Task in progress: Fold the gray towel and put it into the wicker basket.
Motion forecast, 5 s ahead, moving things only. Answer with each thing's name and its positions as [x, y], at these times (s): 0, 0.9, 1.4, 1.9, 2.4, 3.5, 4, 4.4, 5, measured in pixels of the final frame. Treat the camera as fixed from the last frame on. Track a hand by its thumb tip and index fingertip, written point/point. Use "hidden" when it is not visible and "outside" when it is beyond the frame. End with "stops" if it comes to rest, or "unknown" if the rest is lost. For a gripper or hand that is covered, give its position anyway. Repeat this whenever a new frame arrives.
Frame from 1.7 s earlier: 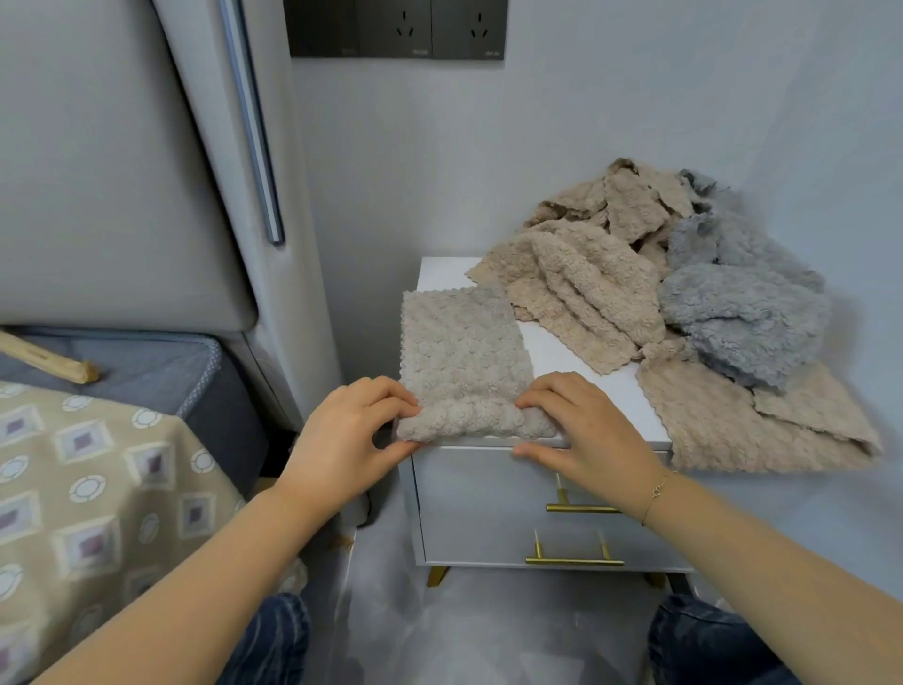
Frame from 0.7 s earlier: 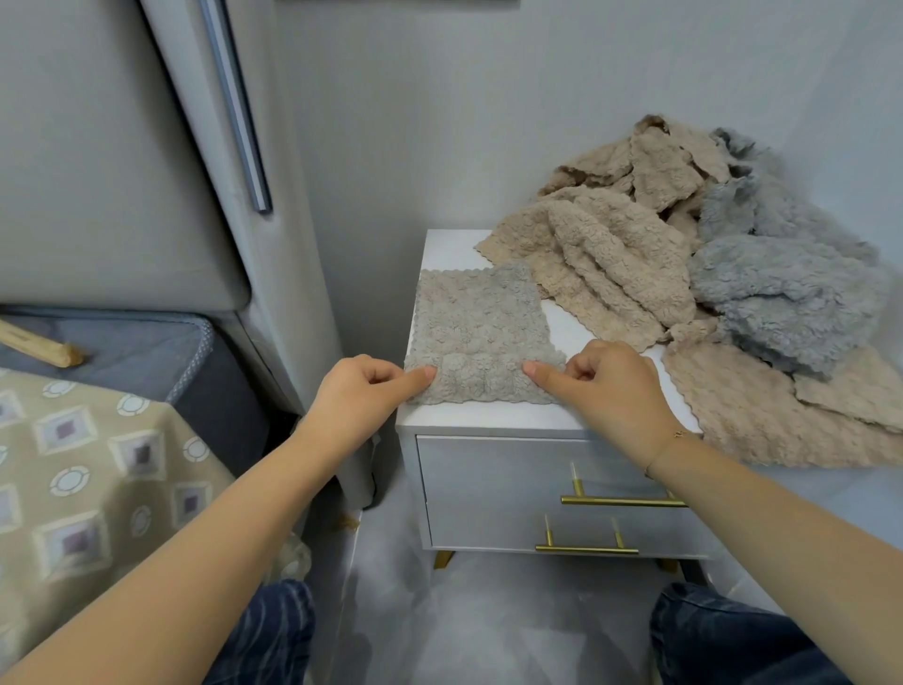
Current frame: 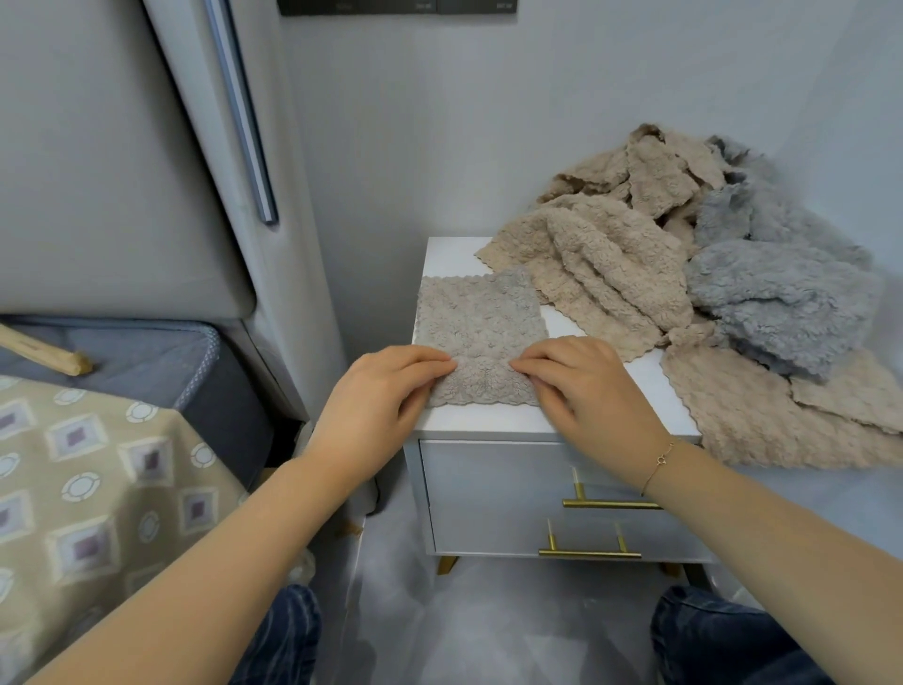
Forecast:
gray textured towel: [478, 340] [489, 370] [487, 358] [485, 364] [483, 358] [476, 359] [487, 385] [487, 386] [483, 366]
left hand: [432, 378]/[453, 364] [454, 428]/[462, 399] [454, 411]/[458, 369] [446, 422]/[465, 379] [459, 373]/[448, 373] [455, 373]/[473, 353] [458, 437]/[470, 384] [458, 422]/[443, 386] [444, 337]/[410, 371]
right hand: [533, 373]/[514, 367] [532, 438]/[528, 402] [525, 406]/[516, 368] [532, 413]/[514, 387] [511, 369]/[517, 359] [519, 371]/[504, 358] [518, 441]/[506, 381] [524, 415]/[530, 381] [513, 338]/[541, 356]

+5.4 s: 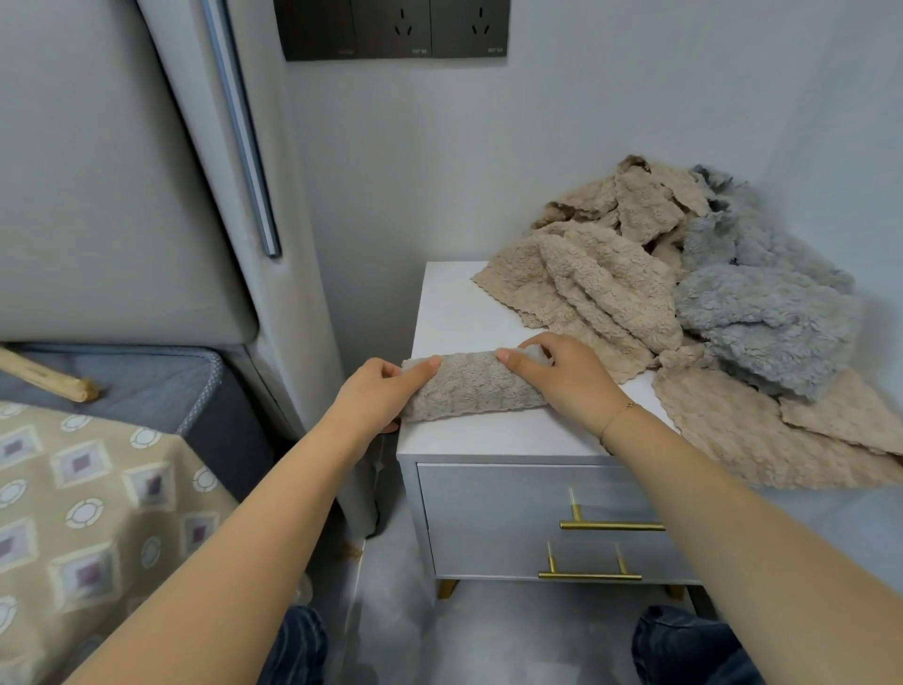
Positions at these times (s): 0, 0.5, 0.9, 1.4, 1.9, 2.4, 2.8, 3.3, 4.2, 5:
gray textured towel: [474, 384] [481, 407] [493, 397] [624, 404] outside hidden outside outside outside hidden
left hand: [437, 353]/[407, 384] [445, 407]/[430, 428] [462, 399]/[439, 416] [598, 411]/[578, 394] outside outside outside outside outside outside
right hand: [499, 349]/[523, 371] [493, 366]/[551, 376] [557, 339]/[575, 326] [652, 362]/[636, 356] outside unknown

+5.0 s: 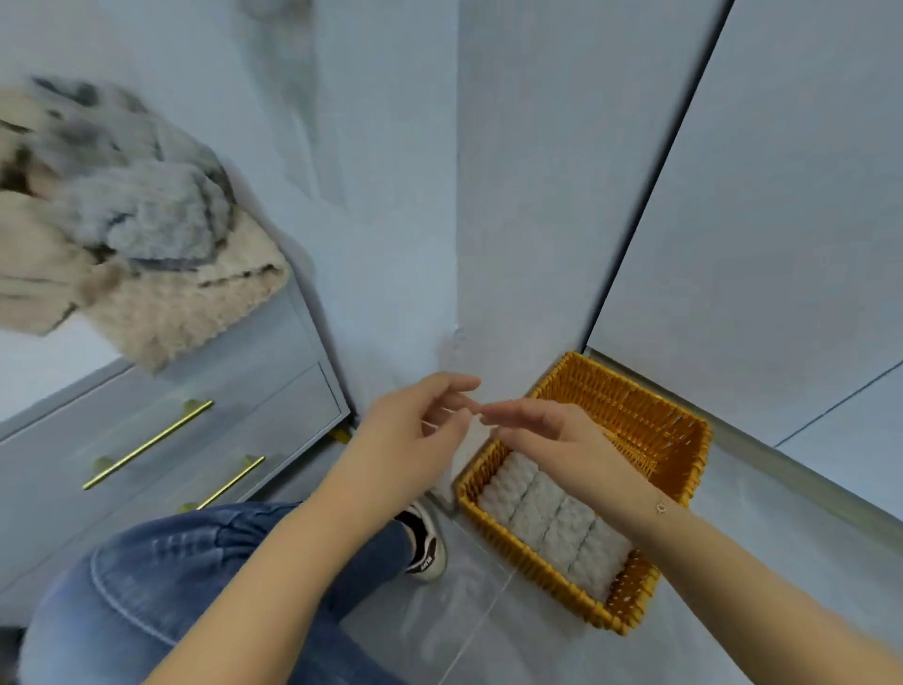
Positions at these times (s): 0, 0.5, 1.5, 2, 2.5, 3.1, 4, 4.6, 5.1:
gray textured towel: [145, 212] [145, 212] [147, 199] [25, 215] outside outside outside outside outside
left hand: [466, 405]/[487, 379] outside outside outside outside outside outside outside outside
right hand: [499, 428]/[478, 406] [82, 313]/[30, 293] [97, 147]/[99, 159] outside outside outside outside outside outside

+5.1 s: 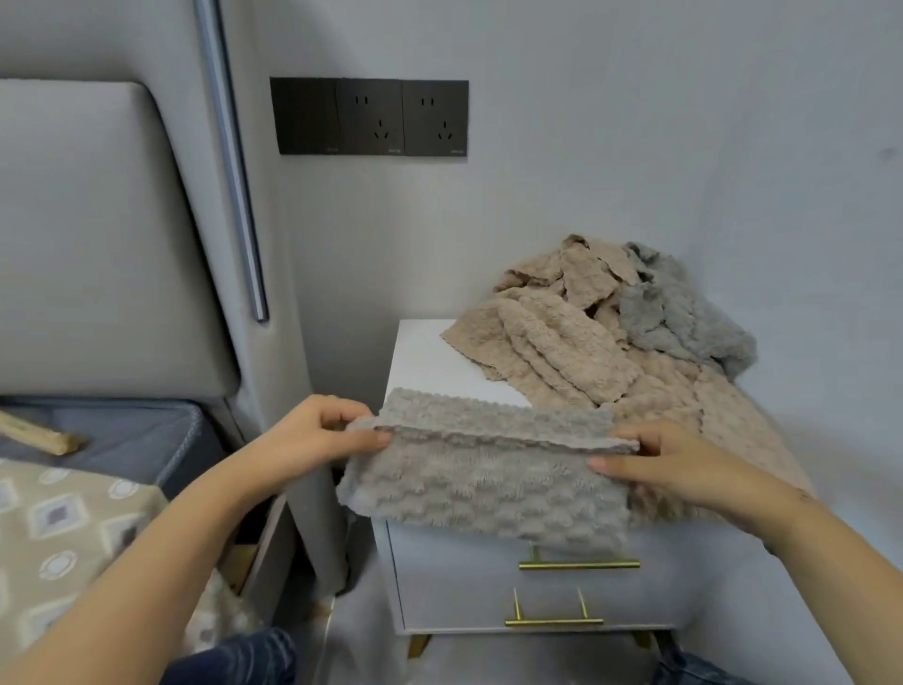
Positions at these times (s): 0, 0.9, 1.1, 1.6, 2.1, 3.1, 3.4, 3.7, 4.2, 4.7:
gray textured towel: [490, 469] [492, 454] [492, 459] [441, 473] [421, 479] [434, 445] [447, 437] stops
left hand: [399, 436]/[385, 449] [411, 386]/[402, 381] [407, 392]/[405, 390] [341, 457]/[331, 472] [318, 482]/[306, 500] [359, 491]/[340, 481] [387, 491]/[372, 481] [376, 499]/[367, 484] [418, 553]/[437, 474] [386, 527]/[423, 469]
right hand: [586, 464]/[618, 484] [579, 412]/[620, 440] [566, 441]/[613, 451] [508, 402]/[531, 400] [475, 372]/[503, 387] [462, 370]/[466, 349] [449, 345]/[451, 321] [440, 416]/[432, 393] [525, 523]/[473, 463] [496, 520]/[461, 468]

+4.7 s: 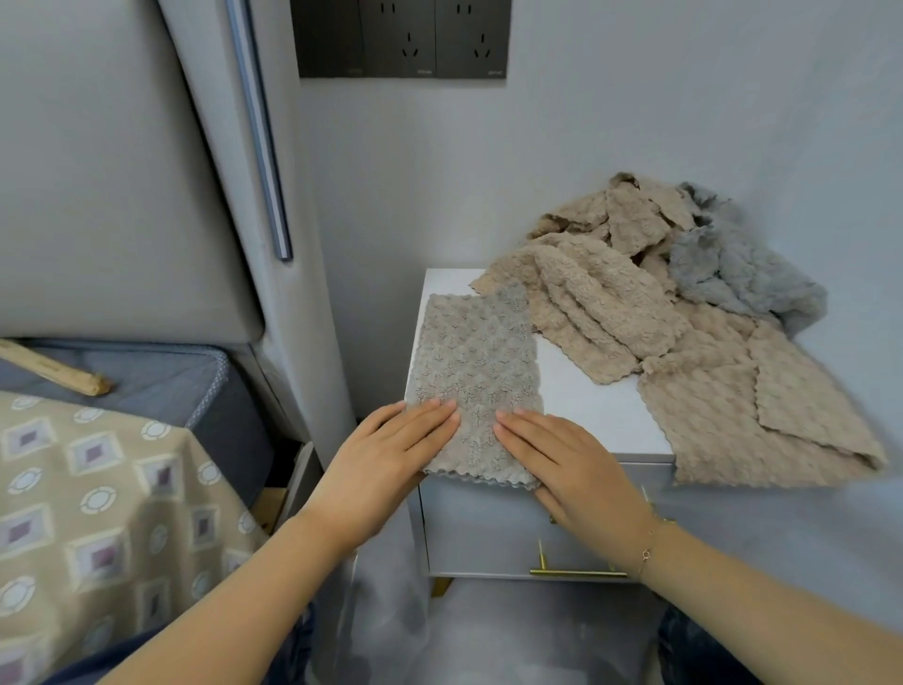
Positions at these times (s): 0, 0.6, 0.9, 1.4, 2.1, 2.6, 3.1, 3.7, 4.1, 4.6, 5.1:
left hand: [418, 475]/[456, 419] [459, 445]/[438, 446] [445, 416]/[409, 442] [438, 420]/[425, 387] [406, 426]/[438, 412] [445, 465]/[436, 443] [438, 413]/[389, 447] [438, 399]/[430, 378] [458, 441]/[456, 384] [462, 459]/[453, 418] [450, 446]/[452, 401]
right hand: [531, 472]/[497, 419] [529, 442]/[526, 442] [527, 415]/[555, 447] [519, 409]/[535, 393] [527, 453]/[519, 404] [536, 458]/[535, 434] [527, 400]/[561, 445] [525, 392]/[519, 386] [523, 415]/[510, 385] [509, 453]/[500, 405] [518, 442]/[507, 410]

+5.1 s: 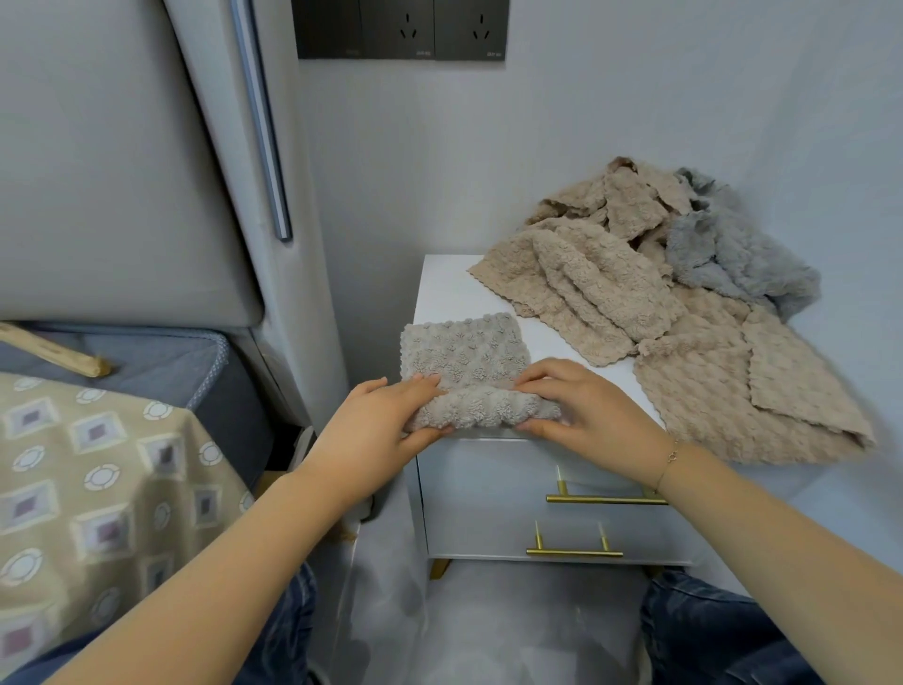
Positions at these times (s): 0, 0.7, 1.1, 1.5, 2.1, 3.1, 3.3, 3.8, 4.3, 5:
gray textured towel: [473, 376] [466, 374] [461, 373] [465, 372] [473, 390] [471, 382] [486, 380] [603, 357] outside outside
left hand: [448, 425]/[450, 382] [448, 367]/[379, 409] [434, 372]/[409, 356] [448, 421]/[440, 367] [444, 420]/[440, 381] [456, 396]/[428, 402] [474, 406]/[442, 400] [605, 391]/[571, 371] outside outside
right hand: [516, 422]/[505, 390] [504, 364]/[533, 372] [518, 367]/[500, 368] [500, 424]/[490, 366] [498, 403]/[494, 381] [474, 347]/[522, 354] [491, 334]/[507, 322] [625, 308]/[607, 314] outside outside

